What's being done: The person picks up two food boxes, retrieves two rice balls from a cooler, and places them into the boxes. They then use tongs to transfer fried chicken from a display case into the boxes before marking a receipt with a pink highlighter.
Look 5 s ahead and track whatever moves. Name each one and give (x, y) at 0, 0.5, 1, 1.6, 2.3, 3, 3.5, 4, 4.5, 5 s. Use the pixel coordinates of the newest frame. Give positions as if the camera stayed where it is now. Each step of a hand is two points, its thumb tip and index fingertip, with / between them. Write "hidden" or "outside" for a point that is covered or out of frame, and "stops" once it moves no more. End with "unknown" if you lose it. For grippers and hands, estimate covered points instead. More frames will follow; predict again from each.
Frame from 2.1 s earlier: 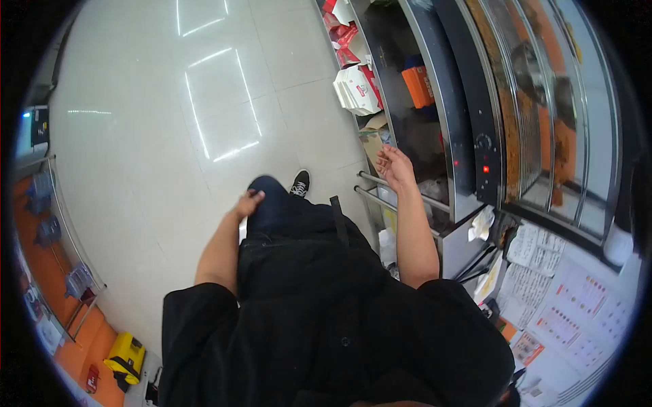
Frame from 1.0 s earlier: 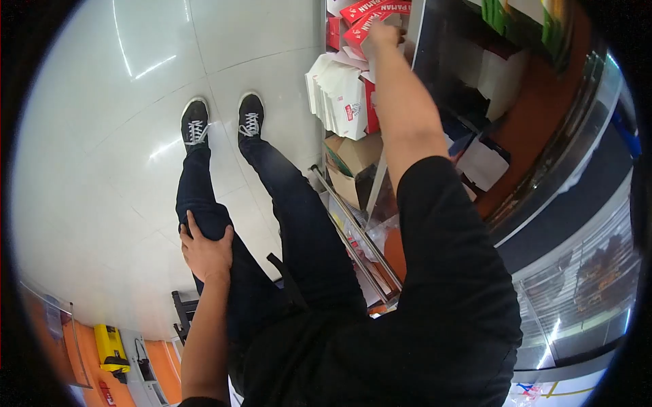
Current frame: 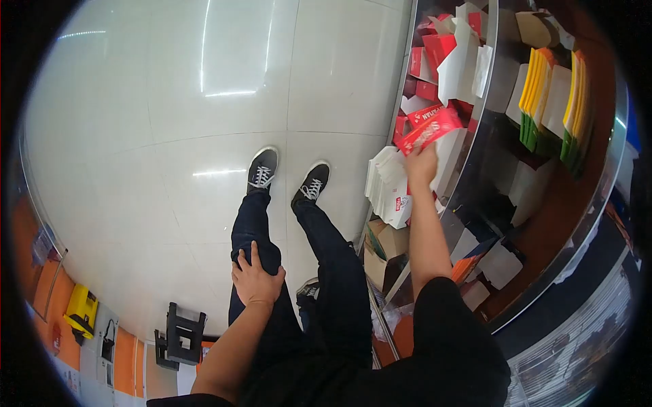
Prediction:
red and white food box: (433, 135) (340, 243) (343, 360) (246, 368) (226, 386) (197, 379) outside outside outside (359, 393)
red and white food box: (438, 142) (352, 233) (350, 357) (248, 371) (227, 389) (199, 383) (257, 403) outside outside outside
left hand: (280, 270)/(252, 242) (264, 276)/(234, 246) (269, 273)/(254, 250) (317, 346)/(343, 322) (276, 383)/(301, 361) (298, 337)/(312, 310) outside/(264, 384) outside outside (356, 397)/(358, 380)
right hand: (417, 143)/(426, 143) (322, 271)/(327, 267) (315, 355)/(320, 352) (224, 357)/(225, 355) (209, 379)/(213, 378) (187, 371)/(192, 370) (233, 399)/(240, 402) outside outside outside

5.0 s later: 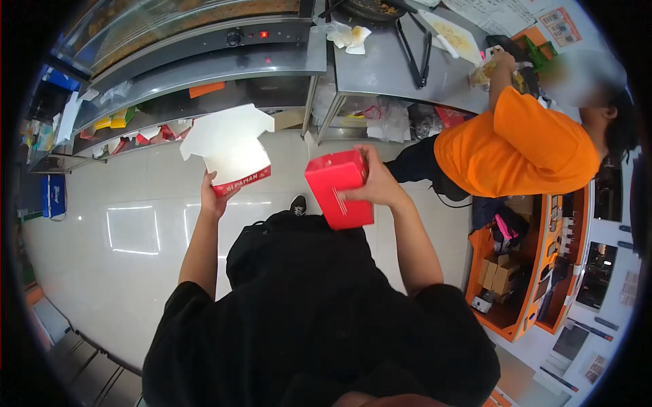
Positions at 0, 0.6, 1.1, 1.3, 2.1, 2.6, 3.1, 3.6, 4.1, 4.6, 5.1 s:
red and white food box: (235, 160) (206, 164) (261, 78) (285, 69) (340, 65) (339, 39) (335, 43) stops
red and white food box: (338, 187) (357, 101) (404, 59) (398, 49) (403, 61) (390, 49) (380, 41) stops
left hand: (214, 172)/(221, 165) (194, 187)/(199, 179) (261, 98)/(241, 95) (289, 88)/(263, 85) (358, 85)/(349, 90) (356, 58)/(331, 60) (344, 94)/(327, 90) (161, 147)/(169, 152) (109, 198)/(121, 194) (36, 153)/(43, 149) unknown
right hand: (344, 184)/(356, 151) (378, 88)/(363, 89) (423, 86)/(421, 63) (408, 86)/(405, 79) (421, 84)/(419, 80) (409, 69)/(407, 66) (420, 68)/(422, 47) (295, 51)/(284, 31) (272, 177)/(277, 174) (191, 140)/(197, 140) (104, 130)/(107, 125)

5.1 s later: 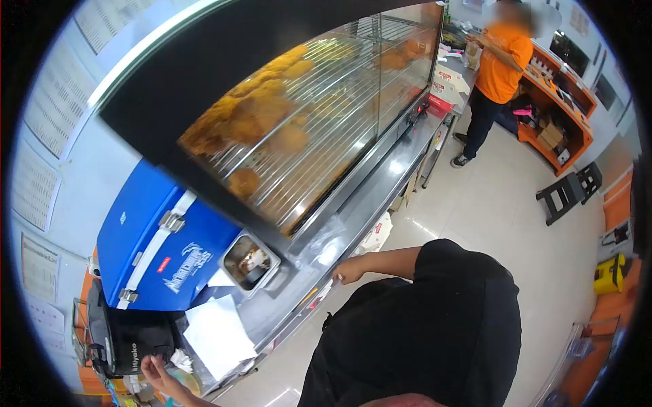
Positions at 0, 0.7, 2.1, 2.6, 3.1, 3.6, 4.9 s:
blue cooler lid: (138, 229) (123, 238) (88, 197) (92, 207) hidden hidden (98, 183)
white paper-wrapped rice ball: hidden hidden hidden (166, 213) (192, 208) (183, 211) (175, 212)
left hand: (153, 359)/(150, 356) (126, 304)/(107, 279) (59, 242)/(56, 229) (55, 234)/(53, 222) unknown
right hand: (343, 285)/(336, 281) (257, 336)/(252, 331) (190, 293)/(186, 292) (151, 205)/(145, 201) (196, 202)/(188, 210) (186, 204)/(183, 205) (171, 222)/(180, 218)

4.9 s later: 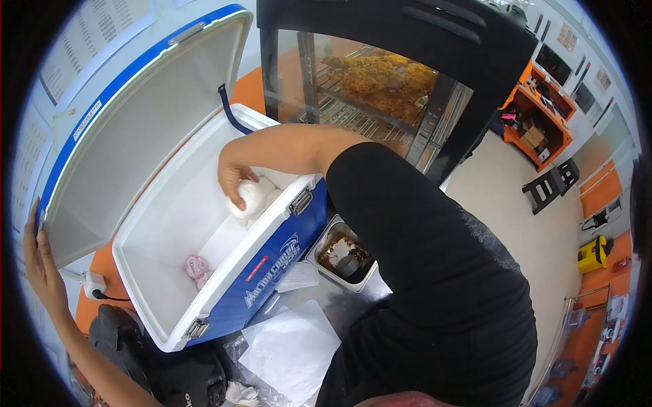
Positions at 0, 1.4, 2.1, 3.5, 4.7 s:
blue cooler lid: (138, 132) (222, 236) (222, 236) hidden hidden
white paper-wrapped rice ball: (251, 194) (492, 332) (556, 253) (522, 121) (465, 95)
white paper-wrapped rice ball: (241, 207) (468, 337) (528, 249) (500, 112) (494, 108)
left hand: (44, 233)/(37, 207) (366, 383)/(345, 363) (536, 233)/(537, 239) (497, 100)/(502, 104) (494, 94)/(491, 95)
right hand: (245, 209)/(243, 206) (509, 336)/(484, 326) (569, 246)/(555, 240) (530, 113)/(521, 113) (478, 94)/(462, 92)

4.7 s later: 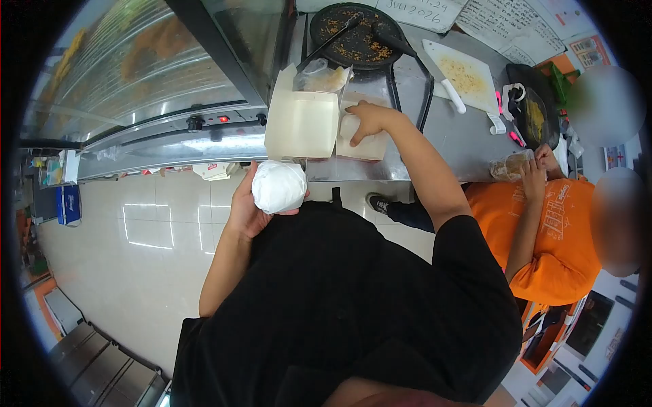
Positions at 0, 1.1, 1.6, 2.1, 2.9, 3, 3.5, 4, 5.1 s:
white paper-wrapped rice ball: (279, 187) (282, 165) (286, 169) (318, 141) (316, 158) (317, 157) (314, 154) (313, 156) (310, 166)
left hand: (252, 160)/(289, 164) (249, 147)/(285, 144) (254, 146)/(278, 146) (284, 175)/(266, 132) (289, 152)/(282, 131) (293, 157)/(287, 134) (286, 159)/(297, 139) (301, 179)/(294, 161) (298, 176)/(297, 154)
right hand: (361, 149)/(347, 115) (345, 131)/(356, 78) (288, 194)/(277, 138) (352, 140)/(300, 122) (306, 186)/(305, 128) (307, 182)/(308, 127) (303, 175)/(314, 125) (303, 175)/(313, 127) (294, 194)/(301, 141)

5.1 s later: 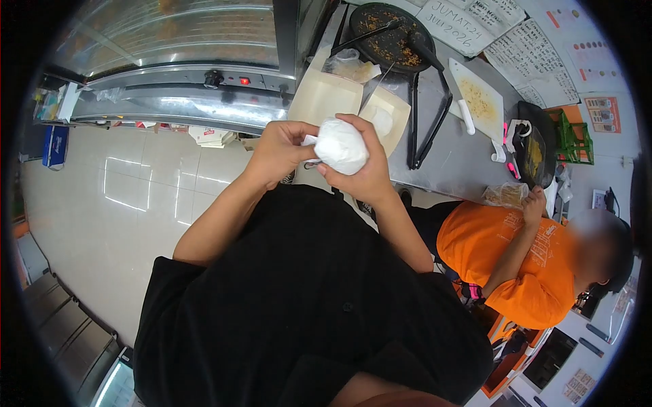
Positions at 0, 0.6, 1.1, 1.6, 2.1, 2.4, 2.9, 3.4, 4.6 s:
red and white food box: (326, 100) (326, 100) (326, 100) (326, 100) (306, 77) (310, 74) (312, 72) (310, 71) (333, 104)
white paper-wrapped rice ball: (341, 146) (325, 128) (305, 119) (319, 91) (317, 108) (320, 109) hidden hidden (321, 109)
left hand: (325, 152)/(327, 131) (306, 129)/(313, 114) (298, 130)/(292, 99) (295, 108)/(287, 81) (301, 113)/(292, 84) (300, 114)/(294, 86) (298, 114)/(295, 86) (296, 110)/(292, 85) (309, 77)/(316, 84)
right hand: (321, 169)/(340, 118) (326, 150)/(350, 89) (305, 126)/(313, 93) (312, 98)/(328, 79) (307, 108)/(321, 100) (317, 106)/(330, 105) (313, 97)/(313, 80) (313, 93)/(317, 83) (361, 220)/(358, 210)

